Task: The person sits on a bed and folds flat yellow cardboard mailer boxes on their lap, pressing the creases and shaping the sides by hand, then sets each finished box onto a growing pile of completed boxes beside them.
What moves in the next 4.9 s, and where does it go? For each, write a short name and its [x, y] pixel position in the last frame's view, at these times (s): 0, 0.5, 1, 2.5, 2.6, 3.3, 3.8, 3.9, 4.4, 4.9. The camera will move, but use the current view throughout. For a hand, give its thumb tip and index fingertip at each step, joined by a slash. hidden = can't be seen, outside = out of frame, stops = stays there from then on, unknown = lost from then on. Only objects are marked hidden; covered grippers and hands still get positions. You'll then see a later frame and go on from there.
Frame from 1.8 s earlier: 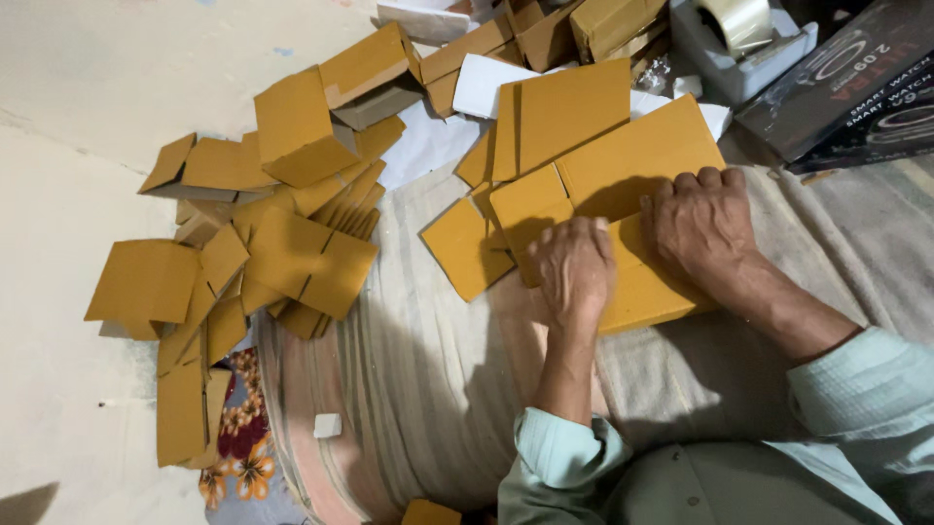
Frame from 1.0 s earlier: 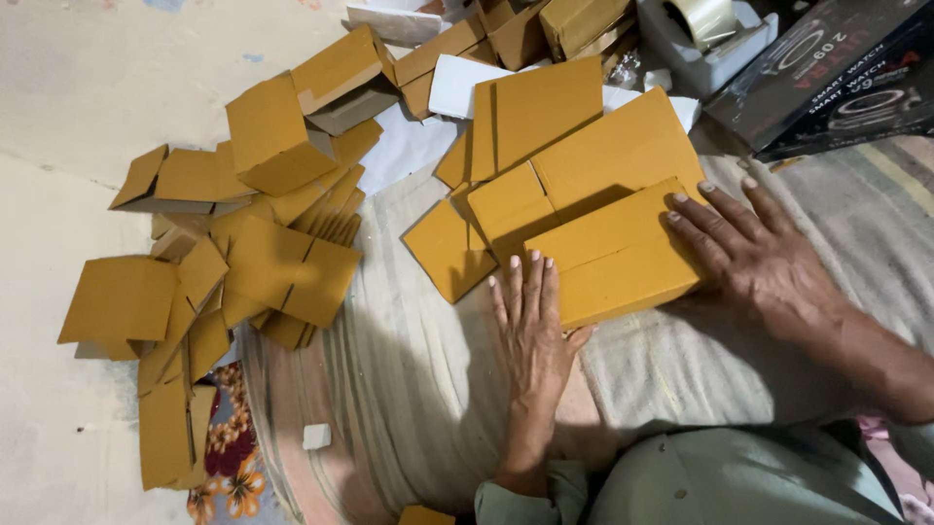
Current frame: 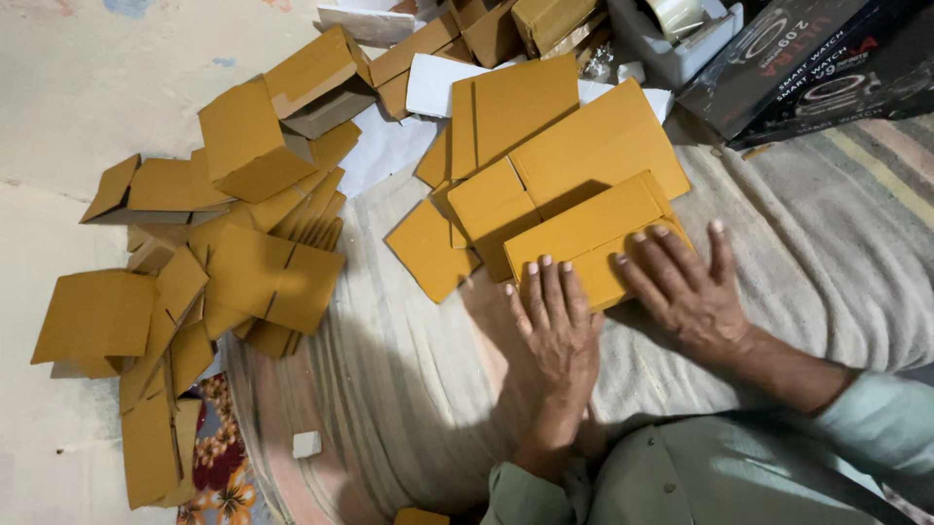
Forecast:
yellow cardboard mailer box: [595, 244] [598, 261] [597, 270] [596, 275] [596, 273] [594, 265] [596, 257] [593, 255] [584, 264] [587, 263]
left hand: [604, 305]/[564, 263] [573, 230]/[552, 200] [560, 224]/[548, 233] [568, 224]/[559, 225] [557, 217]/[551, 230] [624, 325]/[571, 244] [535, 268]/[531, 250] [530, 258]/[518, 249] [537, 261]/[507, 229] [524, 255]/[493, 231]
right hand: [614, 311]/[619, 252] [580, 232]/[579, 195] [584, 221]/[605, 211] [573, 230]/[591, 212] [585, 220]/[607, 206] [584, 258]/[589, 206] [638, 226]/[647, 203] [630, 215]/[646, 193] [606, 229]/[608, 167] [624, 204]/[631, 151]

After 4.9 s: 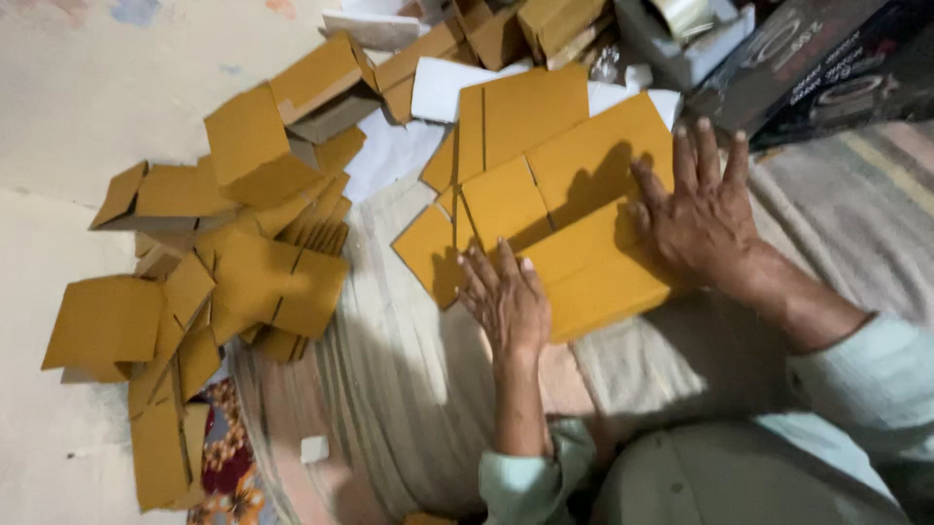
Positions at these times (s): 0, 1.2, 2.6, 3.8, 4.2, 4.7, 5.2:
left hand: [531, 260]/[500, 236] [533, 253]/[499, 230] [528, 258]/[501, 236] [551, 239]/[539, 235] [551, 258]/[523, 244] [556, 253]/[526, 231] [564, 257]/[526, 236]
right hand: [631, 209]/[637, 156] [615, 208]/[619, 153] [619, 207]/[628, 147] [604, 216]/[621, 196] [599, 232]/[618, 174] [635, 233]/[624, 176] [611, 244]/[623, 187]

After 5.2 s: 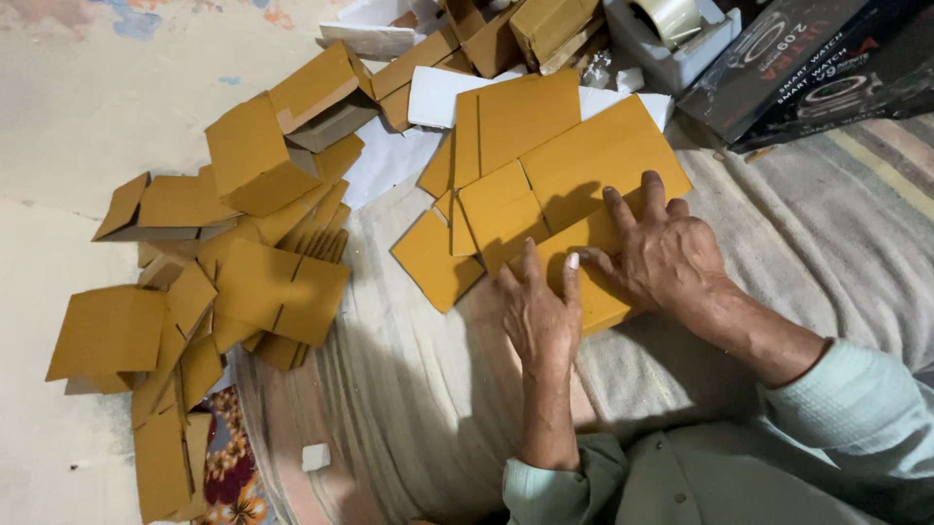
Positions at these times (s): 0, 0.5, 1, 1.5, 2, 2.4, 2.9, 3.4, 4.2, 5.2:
yellow cardboard mailer box: [595, 267] [589, 271] [590, 274] [588, 266] [572, 238] [604, 292] [602, 285] [595, 279] [595, 281] [604, 280]
left hand: [561, 259]/[523, 239] [550, 263]/[526, 242] [548, 263]/[524, 242] [544, 265]/[501, 248] [556, 309]/[473, 257] [521, 326]/[510, 293] [535, 318]/[517, 273] [552, 320]/[549, 266] [556, 285]/[514, 267] [663, 250]/[617, 205]
right hand: [606, 245]/[617, 189] [608, 240]/[615, 190] [614, 234]/[614, 186] [618, 230]/[662, 169] [642, 272]/[653, 145] [693, 272]/[668, 231] [663, 269]/[640, 212] [614, 259]/[615, 209] [600, 262]/[617, 203] [622, 257]/[619, 197]

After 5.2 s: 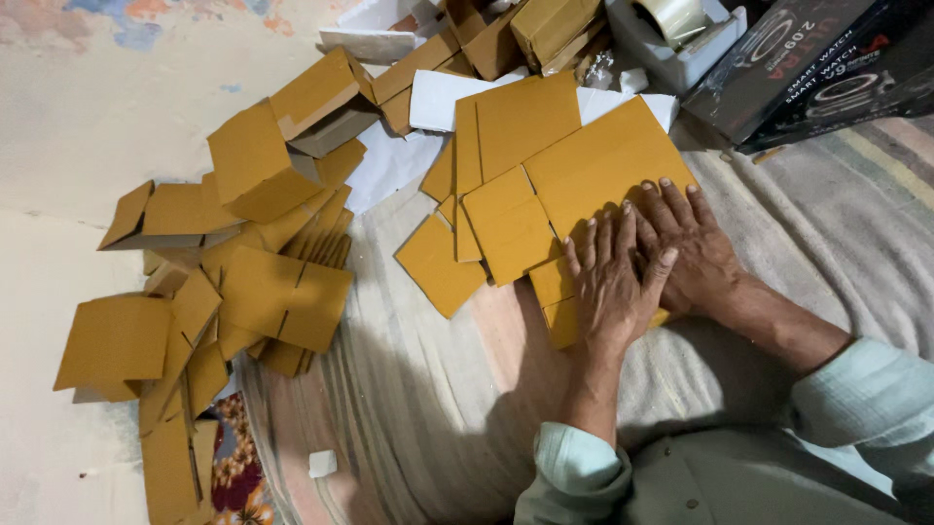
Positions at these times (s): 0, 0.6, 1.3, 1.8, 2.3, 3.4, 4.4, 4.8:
left hand: [669, 253]/[622, 207] [569, 274]/[544, 247] [583, 266]/[572, 250] [588, 258]/[582, 254] [587, 267]/[564, 246] [594, 343]/[552, 293] [598, 342]/[553, 289] [624, 332]/[586, 276]
right hand: [628, 259]/[625, 199] [620, 253]/[620, 199] [602, 262]/[606, 236] [604, 258]/[608, 240] [602, 261]/[612, 215] [657, 318]/[645, 242] [666, 317]/[664, 236] [636, 319]/[624, 253]

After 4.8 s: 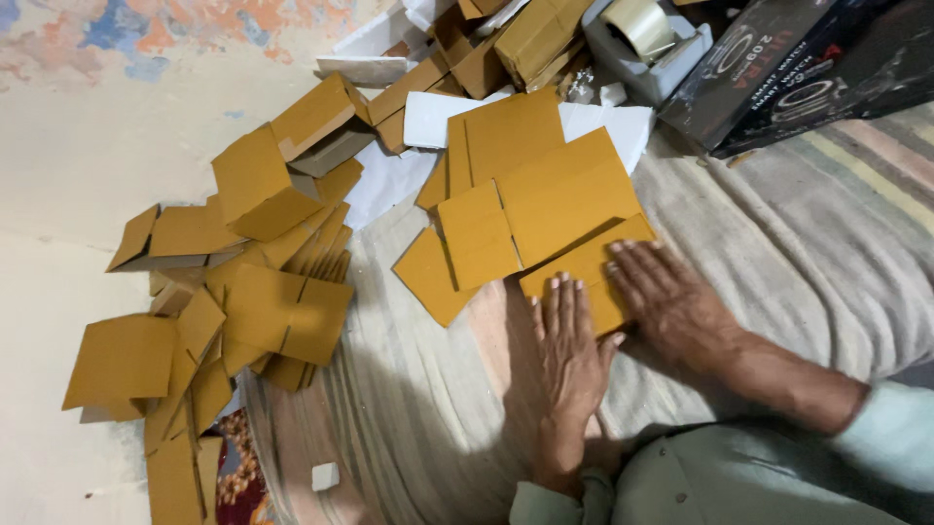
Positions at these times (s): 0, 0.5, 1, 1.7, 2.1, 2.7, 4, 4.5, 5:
left hand: [614, 335]/[575, 282] [576, 272]/[555, 251] [567, 251]/[557, 256] [587, 310]/[561, 278] [615, 338]/[570, 290] [566, 264]/[541, 253] [563, 266]/[528, 245] [567, 262]/[530, 242] [569, 253]/[528, 233]
right hand: [624, 322]/[609, 258] [587, 271]/[586, 238] [569, 248]/[583, 239] [593, 312]/[592, 262] [604, 348]/[574, 275] [592, 258]/[597, 207] [584, 252]/[591, 202] [582, 251]/[591, 197] [570, 251]/[579, 191]

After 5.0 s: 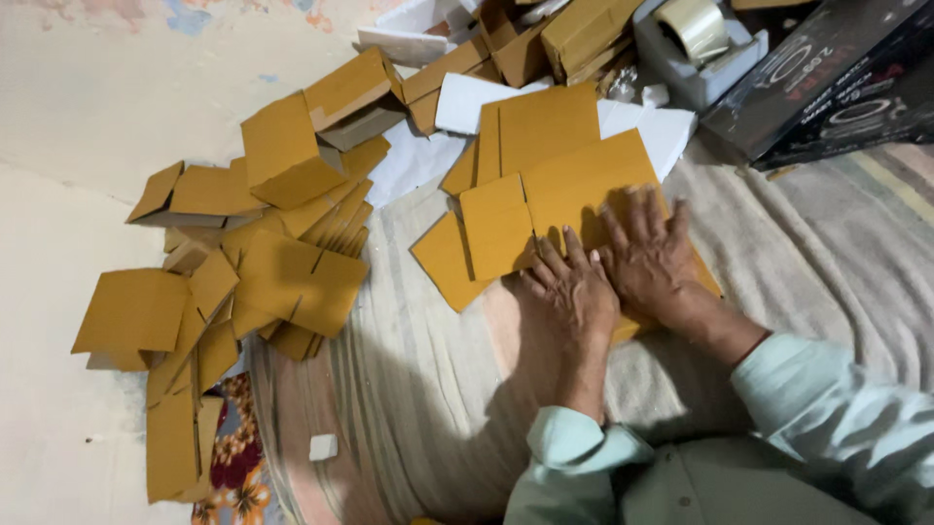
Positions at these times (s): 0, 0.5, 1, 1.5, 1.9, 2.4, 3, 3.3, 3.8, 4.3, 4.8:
yellow cardboard mailer box: [626, 289] [629, 286] [626, 286] [625, 287] [627, 289] [623, 283] [623, 282] [630, 283] [638, 311] stops
left hand: [592, 253]/[552, 229] [597, 264]/[560, 238] [602, 268]/[570, 240] [594, 271]/[561, 242] [598, 266]/[560, 237] [580, 283]/[536, 279] [592, 289]/[546, 259] [602, 320]/[557, 279] [610, 328]/[586, 291] [578, 313]/[558, 290] [590, 306]/[564, 284]
right hand: [595, 251]/[610, 192] [603, 267]/[609, 214] [610, 263]/[618, 208] [606, 267]/[613, 212] [609, 262]/[619, 208] [645, 260]/[689, 224] [652, 267]/[688, 184] [692, 292]/[685, 244] [667, 303]/[684, 245] [669, 298]/[670, 245] [670, 296]/[673, 248]

